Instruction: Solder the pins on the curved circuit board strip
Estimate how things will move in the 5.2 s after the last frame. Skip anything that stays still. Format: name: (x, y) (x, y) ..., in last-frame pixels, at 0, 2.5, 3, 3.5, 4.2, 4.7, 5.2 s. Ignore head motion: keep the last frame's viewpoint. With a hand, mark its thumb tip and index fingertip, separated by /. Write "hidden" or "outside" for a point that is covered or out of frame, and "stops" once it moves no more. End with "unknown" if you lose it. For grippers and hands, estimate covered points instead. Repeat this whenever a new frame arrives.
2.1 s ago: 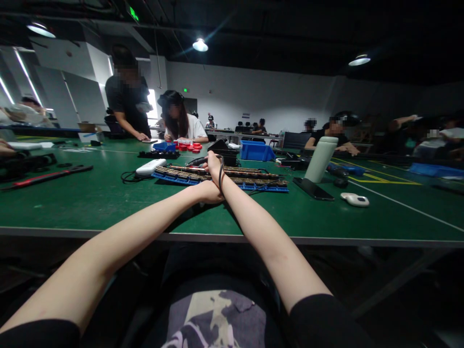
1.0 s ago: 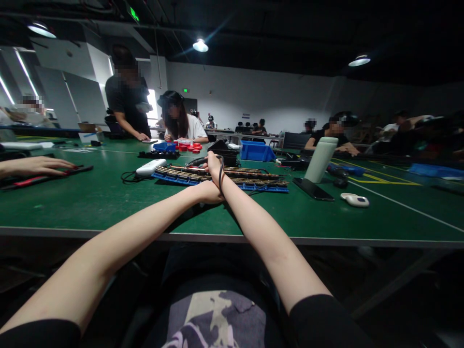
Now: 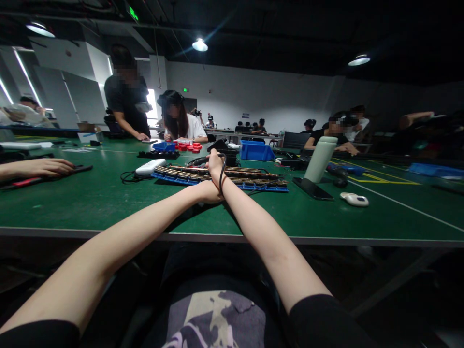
black corded soldering iron: hidden (203, 161) (202, 161) (206, 162) (212, 162) stops

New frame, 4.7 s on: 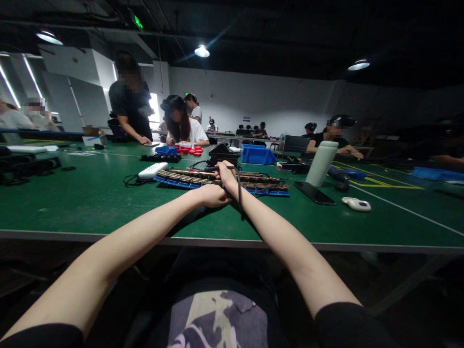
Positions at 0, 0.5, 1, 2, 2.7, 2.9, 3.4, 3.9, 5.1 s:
black corded soldering iron: (214, 169) (215, 169) (214, 169) (214, 169) (213, 170) (213, 170) (220, 157) (211, 168) (208, 171)
right hand: (218, 163)/(215, 167) (219, 164)/(216, 167) (218, 164)/(216, 168) (216, 164)/(216, 169) (215, 166)/(215, 169) (215, 166)/(216, 168) (224, 149)/(223, 154) (215, 162)/(214, 162) (212, 166)/(211, 170)

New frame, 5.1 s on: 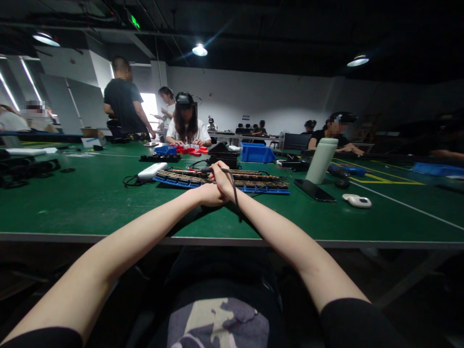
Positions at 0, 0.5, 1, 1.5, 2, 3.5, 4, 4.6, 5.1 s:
black corded soldering iron: (207, 170) (207, 170) (210, 170) (217, 168) stops

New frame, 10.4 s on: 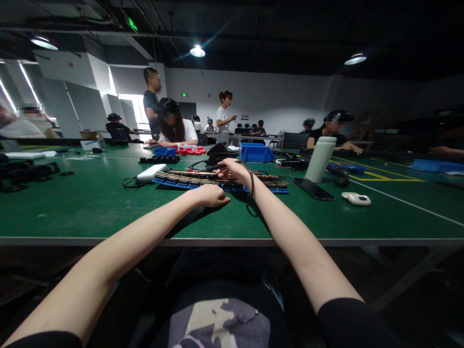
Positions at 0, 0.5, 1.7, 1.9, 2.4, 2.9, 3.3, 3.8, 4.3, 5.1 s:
black corded soldering iron: (219, 167) (227, 162) (225, 165) stops
right hand: (220, 163)/(217, 164) (232, 156)/(227, 160) (230, 160)/(226, 162) (229, 159)/(225, 162) (228, 161)/(225, 163) (228, 161)/(222, 163) stops

